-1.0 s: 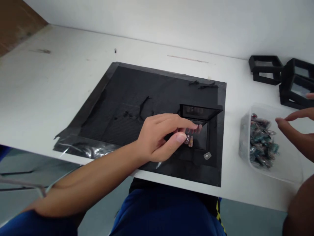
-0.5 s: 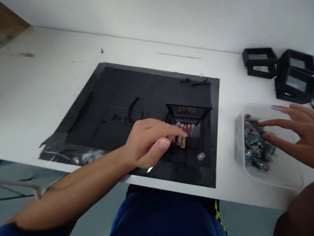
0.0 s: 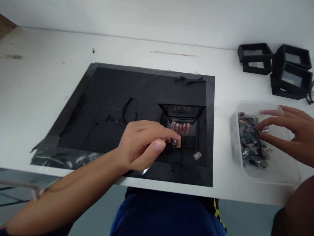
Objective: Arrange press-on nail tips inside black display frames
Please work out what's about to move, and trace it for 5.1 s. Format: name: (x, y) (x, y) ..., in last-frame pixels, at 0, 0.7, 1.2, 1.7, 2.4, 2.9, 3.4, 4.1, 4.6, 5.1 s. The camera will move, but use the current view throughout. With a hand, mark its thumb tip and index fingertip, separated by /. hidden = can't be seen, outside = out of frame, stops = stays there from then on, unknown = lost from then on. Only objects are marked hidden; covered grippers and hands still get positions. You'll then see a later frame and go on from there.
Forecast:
glittery pink nail tip: hidden hidden hidden (262, 123) hidden hidden (191, 155) (187, 143) (187, 140) (186, 139)
clear plastic tub of nail tips: (261, 142) (260, 143) (258, 142) (250, 138) stops
left hand: (164, 143)/(180, 141) (170, 142)/(182, 144) (173, 139)/(180, 145) (172, 139)/(178, 145) (170, 138)/(175, 146) (164, 135)/(172, 136) (159, 130)/(167, 130) (163, 126)/(167, 132) (167, 140)/(171, 140) (173, 150)/(175, 145)
right hand: (260, 136)/(260, 130) (255, 137)/(253, 125) (255, 134)/(250, 132) (271, 128)/(269, 123) unknown

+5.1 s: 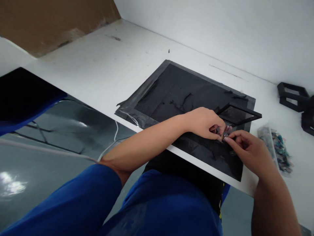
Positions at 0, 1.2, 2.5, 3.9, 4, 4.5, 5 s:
glittery pink nail tip: hidden hidden hidden (288, 129) (289, 129) (302, 135) outside
left hand: (220, 139)/(219, 136) (235, 146)/(219, 141) (230, 150)/(219, 147) (230, 147)/(220, 145) (230, 147)/(221, 146) (233, 141)/(222, 140) (234, 143)/(223, 142)

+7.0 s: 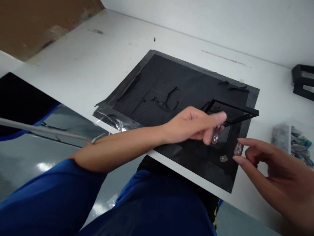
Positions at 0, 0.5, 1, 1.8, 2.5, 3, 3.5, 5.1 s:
black display frame with pink nails: (226, 126) (226, 126) (221, 128) (220, 124) (211, 119) (209, 121) (215, 120) (100, 48)
glittery pink nail tip: (238, 149) (220, 143) (221, 143) hidden hidden hidden hidden hidden
left hand: (235, 118)/(205, 145) (219, 101)/(195, 109) (220, 118)/(218, 109) (205, 134)/(220, 127) (205, 134)/(215, 124) (208, 138)/(217, 126) (210, 135)/(222, 126) (132, 73)/(138, 59)
right hand: (237, 158)/(237, 143) (222, 151)/(220, 141) (224, 151)/(223, 141) (227, 143)/(224, 134) (223, 146)/(222, 128) (214, 145)/(212, 136) (218, 139)/(222, 138) (228, 140)/(228, 128)

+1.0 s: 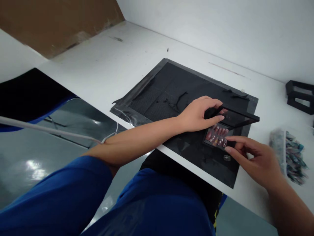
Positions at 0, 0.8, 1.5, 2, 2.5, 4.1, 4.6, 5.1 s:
black display frame with pink nails: (226, 128) (224, 125) (217, 120) (215, 122) (219, 122) (154, 61) (105, 64) (111, 41)
left hand: (225, 119)/(223, 112) (211, 133)/(224, 128) (211, 133)/(219, 126) (213, 137)/(221, 128) (215, 135)/(225, 128) (152, 77)/(159, 66) (115, 72)/(115, 64) (122, 49)/(116, 42)
right hand: (227, 149)/(226, 141) (230, 143)/(227, 135) (226, 145)/(225, 129) (218, 144)/(216, 136) (221, 139)/(224, 139) (230, 140)/(230, 130) unknown

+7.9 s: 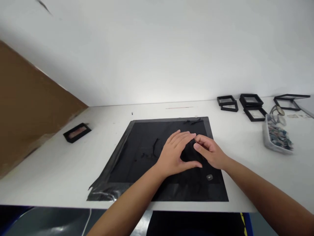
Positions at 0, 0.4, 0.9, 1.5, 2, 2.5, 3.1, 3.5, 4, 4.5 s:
black hinged display frame: (192, 148) (185, 146) (179, 146) (183, 146) (183, 151) (184, 152) (187, 150) (191, 161) (189, 155) (199, 169)
black hinged display frame: (251, 100) (251, 100) (251, 99) (249, 101) (241, 102) (231, 106) stops
left hand: (201, 167)/(195, 135) (196, 150)/(187, 147) (194, 151)/(185, 148) (196, 153)/(187, 148) (197, 157)/(187, 153) (187, 153)/(191, 150) (189, 149)/(184, 155) (201, 173)/(193, 165) (200, 172)/(200, 164) (213, 182)/(204, 157)
right hand: (194, 143)/(198, 149) (211, 122)/(214, 121) (237, 102)/(244, 100) (246, 105)/(252, 103) (235, 109)/(241, 105) (226, 114)/(230, 107) (203, 150)/(198, 139) (212, 151)/(205, 150) (207, 155)/(207, 157) (214, 161)/(219, 164)

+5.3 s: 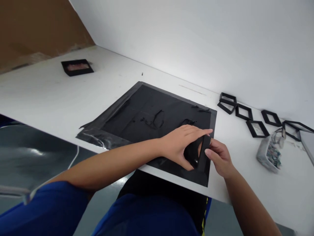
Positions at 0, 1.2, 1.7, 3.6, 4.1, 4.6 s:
black hinged display frame: (198, 151) (199, 135) (190, 128) (181, 116) stops
left hand: (194, 167)/(214, 134) (189, 151)/(199, 108) (183, 128)/(194, 103) (180, 109)/(178, 106) (181, 108)/(179, 105) (185, 108)/(181, 108)
right hand: (204, 151)/(203, 155) (224, 141)/(220, 144) (201, 141)/(200, 146) unknown

